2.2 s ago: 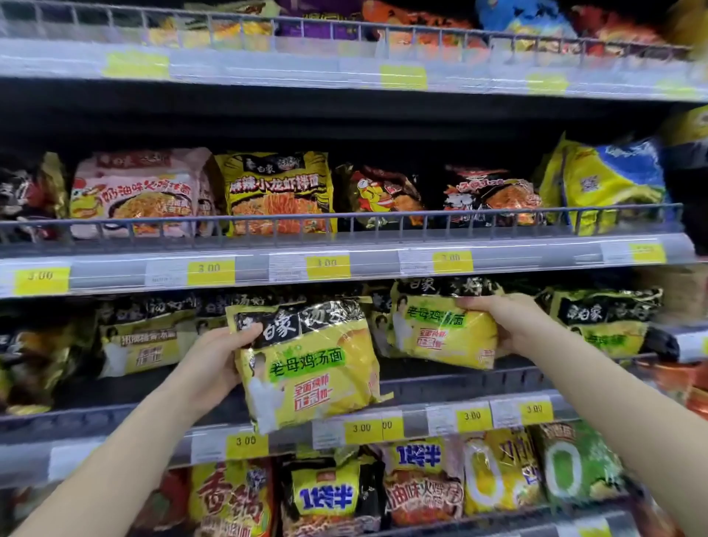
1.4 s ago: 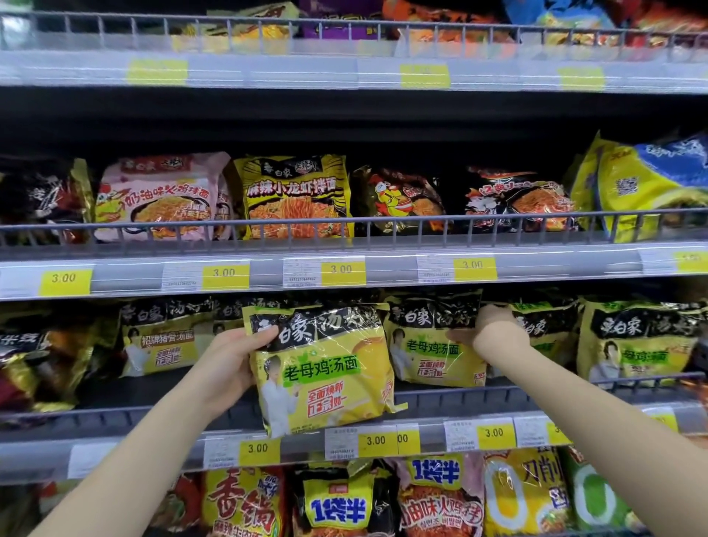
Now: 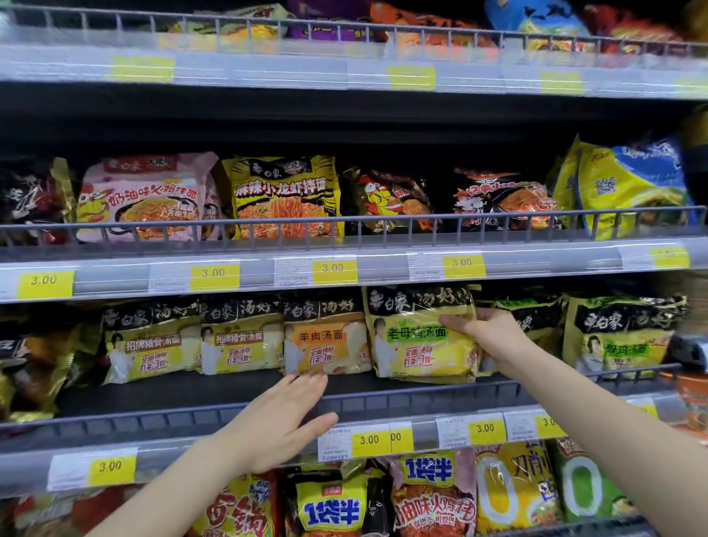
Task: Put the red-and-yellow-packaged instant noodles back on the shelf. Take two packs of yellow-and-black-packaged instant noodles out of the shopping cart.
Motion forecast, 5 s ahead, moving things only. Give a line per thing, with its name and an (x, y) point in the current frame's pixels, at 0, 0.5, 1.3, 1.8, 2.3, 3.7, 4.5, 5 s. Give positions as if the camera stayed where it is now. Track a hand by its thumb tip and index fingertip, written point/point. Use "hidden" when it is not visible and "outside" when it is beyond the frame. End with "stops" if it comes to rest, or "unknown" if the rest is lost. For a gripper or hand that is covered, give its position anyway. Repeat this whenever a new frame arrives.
left hand: (333, 417)/(335, 362) (335, 421)/(335, 365) (338, 432)/(333, 367) (232, 404)/(228, 370) outside unknown
right hand: (435, 319)/(448, 321) (436, 333)/(469, 326) (484, 393)/(487, 370) (313, 373)/(318, 357) outside/(2, 428) unknown

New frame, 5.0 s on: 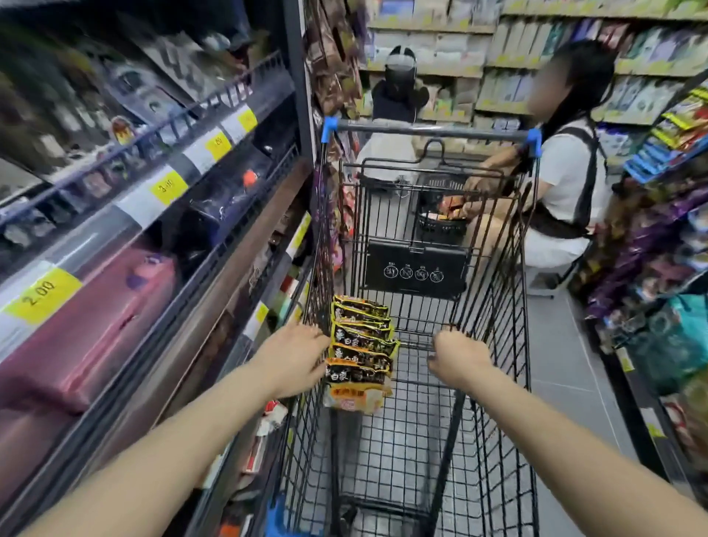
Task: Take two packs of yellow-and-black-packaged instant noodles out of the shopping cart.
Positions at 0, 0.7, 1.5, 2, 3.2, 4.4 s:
orange mutton soup noodle pack: (358, 389) (359, 390) (394, 370) (430, 355) (456, 336) hidden
orange mutton soup noodle pack: (361, 358) (361, 358) (361, 358) (360, 370) (379, 342) outside
left hand: (331, 356)/(330, 336) (334, 378)/(328, 371) (340, 375)/(337, 363) (356, 384)/(356, 380) (377, 342)/(358, 334) outside
right hand: (431, 352)/(437, 350) (369, 396)/(380, 379) (398, 366)/(409, 370) (438, 347)/(442, 349) (467, 324)/(474, 328) unknown

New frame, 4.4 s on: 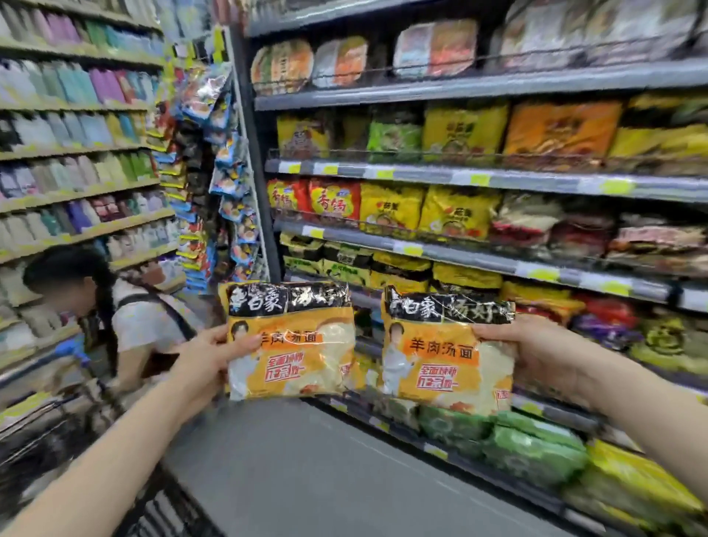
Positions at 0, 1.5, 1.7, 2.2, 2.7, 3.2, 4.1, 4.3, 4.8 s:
orange mutton soup noodle pack: (447, 352) hidden hidden outside outside outside outside outside outside
orange mutton soup noodle pack: (290, 340) outside outside outside outside outside outside outside outside
left hand: (261, 343)/(265, 334) outside outside outside outside outside outside outside outside

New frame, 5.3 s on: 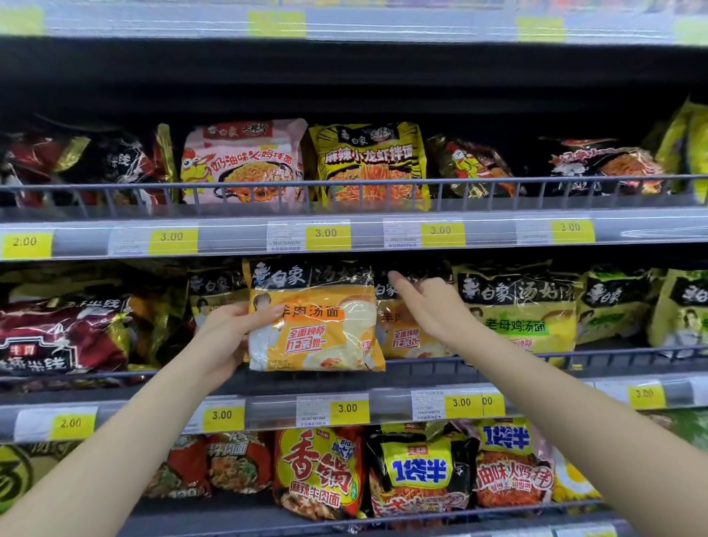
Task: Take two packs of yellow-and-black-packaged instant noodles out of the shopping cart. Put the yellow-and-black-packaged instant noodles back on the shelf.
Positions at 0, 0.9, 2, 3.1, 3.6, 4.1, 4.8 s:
orange mutton soup noodle pack: (314, 316) (406, 302) (408, 320) hidden hidden hidden hidden
left hand: (283, 313)/(283, 313) (316, 369)/(326, 355) (320, 376)/(326, 349) outside unknown
right hand: (389, 272)/(410, 318) (430, 302)/(443, 302) (448, 313)/(467, 328) outside unknown

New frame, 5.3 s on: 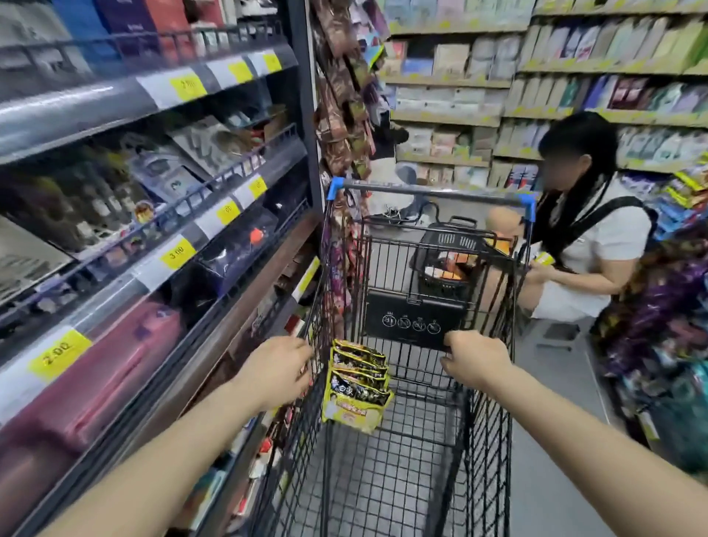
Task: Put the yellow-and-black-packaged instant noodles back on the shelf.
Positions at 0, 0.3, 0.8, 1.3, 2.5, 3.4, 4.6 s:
yellow-and-black pork bone noodle pack: (356, 403) (356, 403) (356, 403) (356, 401) (429, 371) (431, 375) outside
yellow-and-black pork bone noodle pack: (360, 375) (360, 375) (360, 375) (360, 375) (358, 387) (365, 394) (589, 309)
left hand: (314, 361)/(312, 345) (322, 382)/(320, 379) (323, 391)/(320, 390) (324, 392)/(321, 391) (352, 391)/(333, 370) (357, 396)/(341, 383) (574, 270)/(567, 253)
right hand: (444, 350)/(447, 343) (417, 379)/(419, 376) (382, 412)/(395, 408) (357, 415)/(372, 409) (433, 378)/(442, 382) (438, 383)/(444, 384) outside

